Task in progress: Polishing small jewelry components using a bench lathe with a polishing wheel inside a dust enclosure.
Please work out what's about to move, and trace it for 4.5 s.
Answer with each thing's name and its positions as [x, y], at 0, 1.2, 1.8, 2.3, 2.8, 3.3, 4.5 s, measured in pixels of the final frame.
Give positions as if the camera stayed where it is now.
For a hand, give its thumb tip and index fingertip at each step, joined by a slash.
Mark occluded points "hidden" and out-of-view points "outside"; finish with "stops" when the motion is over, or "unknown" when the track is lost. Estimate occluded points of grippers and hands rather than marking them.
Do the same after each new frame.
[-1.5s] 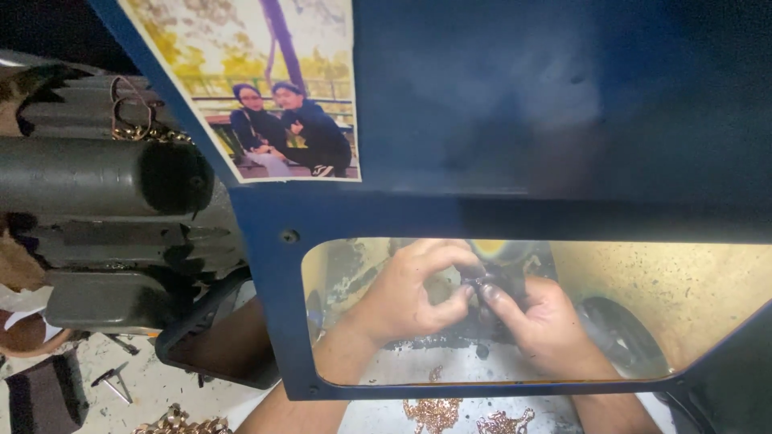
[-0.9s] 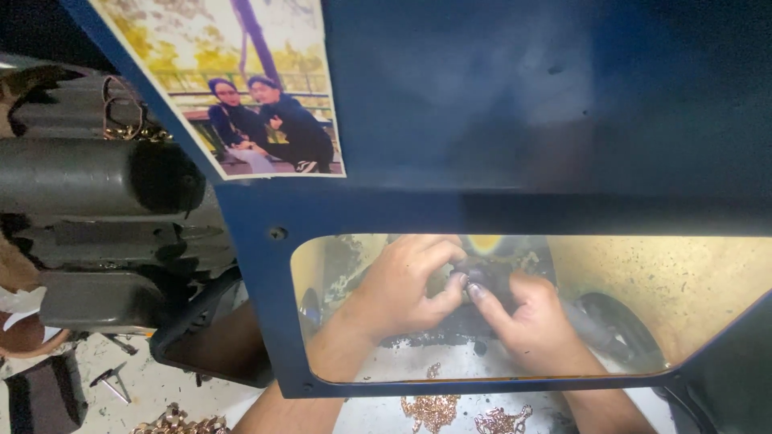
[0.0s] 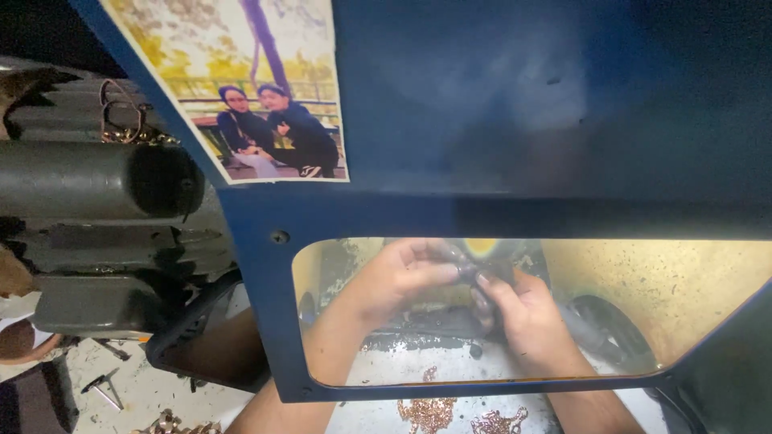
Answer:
dark cylindrical backing tool: [492, 268] [536, 365] [506, 413] [488, 346] [427, 383] [488, 336] [508, 252]
rose gold link chain: [470, 278] [529, 392] hidden hidden hidden hidden hidden
rose gold link chain: hidden hidden hidden [442, 395] [421, 404] [448, 402] [468, 269]
left hand: [459, 273]/[465, 265] [467, 276]/[466, 281] [469, 282]/[464, 288] [469, 281]/[465, 287] [469, 282]/[465, 285] [475, 295]/[477, 292] [447, 254]/[453, 239]
right hand: [482, 276]/[480, 296] [544, 384]/[526, 369] outside/[498, 405] [464, 394]/[462, 347] [420, 424]/[427, 404] [460, 380]/[458, 319] [490, 293]/[485, 247]

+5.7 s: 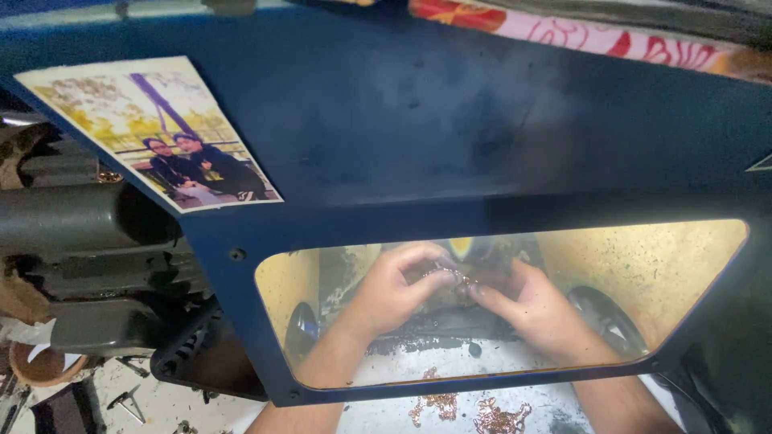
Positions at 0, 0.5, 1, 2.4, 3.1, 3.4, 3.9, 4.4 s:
dark cylindrical backing tool: [486, 275] [482, 279] [487, 254] [475, 289] [488, 258] [486, 260] [486, 280] [492, 262]
left hand: [454, 276]/[459, 270] [449, 271]/[456, 267] [444, 245]/[459, 259] [454, 275]/[460, 276] [446, 252]/[449, 245] [447, 255]/[449, 248] [441, 257]/[445, 254] [447, 262]/[456, 258]
right hand: [472, 287]/[461, 263] [468, 295]/[453, 285] [461, 259]/[455, 267] [462, 302]/[445, 291] [458, 265]/[458, 267] [463, 267]/[459, 264] [469, 294]/[460, 286] [469, 264]/[467, 275]

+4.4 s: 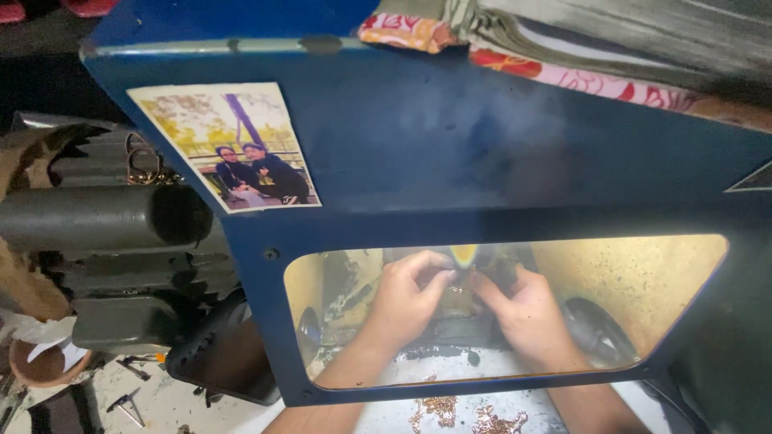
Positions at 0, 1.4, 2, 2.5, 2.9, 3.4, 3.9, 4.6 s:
dark cylindrical backing tool: [493, 272] [481, 287] [485, 274] [480, 271] [483, 288] stops
left hand: [452, 271]/[460, 268] [448, 273]/[448, 279] [449, 258]/[461, 268] [441, 254]/[456, 263] [451, 267]/[458, 280] [444, 268]/[449, 284] [444, 271]/[453, 275] [449, 273]/[459, 276]
right hand: [471, 274]/[470, 285] [454, 295]/[453, 282] [467, 270]/[471, 298] [461, 267]/[462, 294] [470, 296]/[459, 307] [465, 295]/[450, 301] [470, 307]/[454, 288] [472, 304]/[459, 315]

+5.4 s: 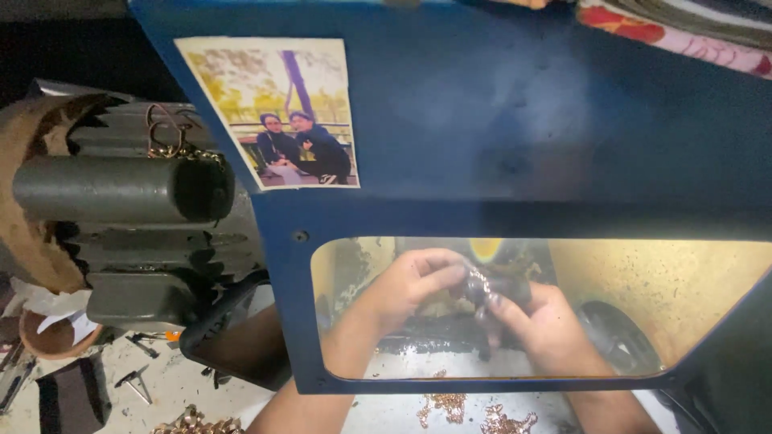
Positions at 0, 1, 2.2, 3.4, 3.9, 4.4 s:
left hand: [467, 270]/[473, 283] [469, 272]/[482, 283] [471, 274]/[479, 258] [465, 282]/[455, 259] [482, 264]/[466, 273] [470, 269]/[460, 264]
right hand: [488, 299]/[479, 318] [491, 300]/[479, 321] [482, 300]/[470, 317] [488, 262]/[491, 317] [488, 299]/[488, 329] [489, 259]/[492, 312]

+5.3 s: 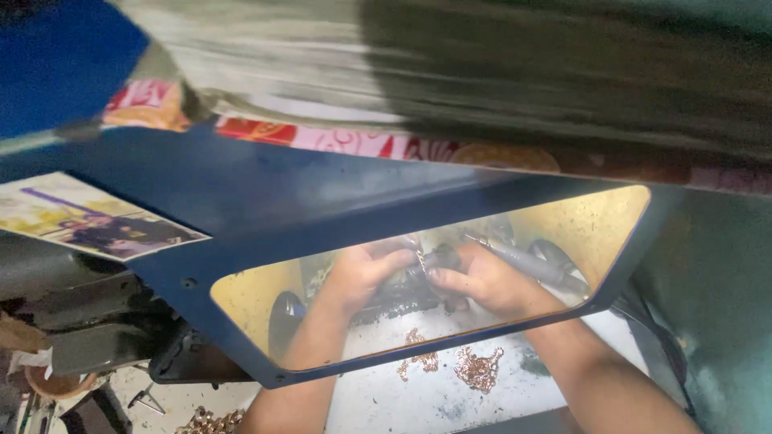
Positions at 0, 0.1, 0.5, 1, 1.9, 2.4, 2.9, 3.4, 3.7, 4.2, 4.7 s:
dark cylindrical backing tool: [438, 258] [440, 256] [448, 243] [446, 242] [445, 243] [446, 252] [442, 239] [442, 251] [446, 253] [443, 235] [446, 250]
rose gold link chain: [421, 258] [422, 257] [422, 245] [421, 245] [423, 247] [429, 250] [420, 243] [425, 251] [431, 248] [421, 239] [430, 250]
left hand: [421, 253]/[408, 241] [419, 249]/[405, 241] [420, 233]/[409, 231] [410, 242]/[401, 224] [416, 241]/[408, 213] [407, 238]/[417, 234] [413, 232]/[418, 213] [421, 238]/[433, 236] [423, 241]/[428, 227] [418, 232]/[426, 218] [421, 242]/[430, 236]
right hand: [422, 273]/[436, 302] [418, 277]/[427, 296] [421, 245]/[436, 274] [426, 234]/[439, 266] [425, 246]/[429, 279] [429, 265]/[435, 287] [424, 243]/[424, 272] [427, 266]/[424, 289] [423, 265]/[427, 287] [423, 235]/[429, 272] [430, 274]/[419, 274]

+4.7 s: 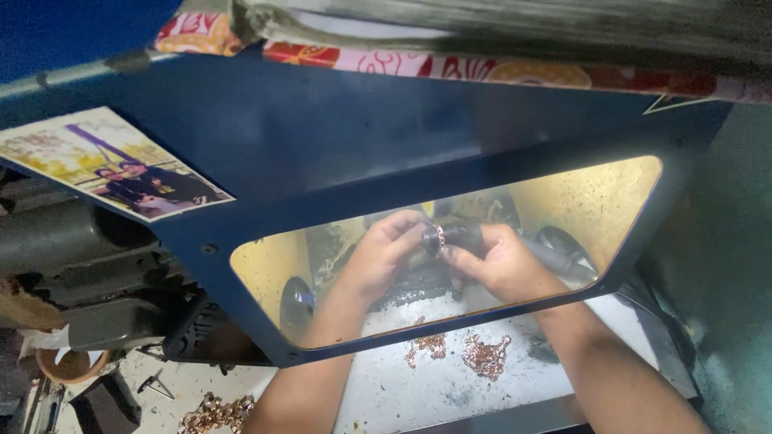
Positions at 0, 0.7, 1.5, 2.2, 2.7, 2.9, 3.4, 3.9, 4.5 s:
dark cylindrical backing tool: [457, 236] [454, 219] [456, 223] [456, 224] [461, 240] [460, 241] [454, 226] [452, 226] [444, 239]
rose gold link chain: [440, 236] [431, 227] [434, 227] [435, 226] [445, 238] [442, 241] [430, 233] [424, 240] [433, 249]
left hand: [432, 229]/[440, 223] [425, 220]/[432, 206] [430, 220]/[438, 210] [429, 222]/[439, 216] [426, 226]/[444, 226] [431, 228]/[440, 224] [428, 217]/[438, 211] [425, 214]/[433, 210] [419, 233]/[424, 224]
right hand: [441, 260]/[430, 259] [435, 225]/[438, 255] [436, 230]/[446, 267] [438, 230]/[442, 261] [443, 251]/[453, 278] [436, 252]/[445, 279] [440, 225]/[443, 258] [437, 220]/[440, 253] [439, 229]/[430, 278]

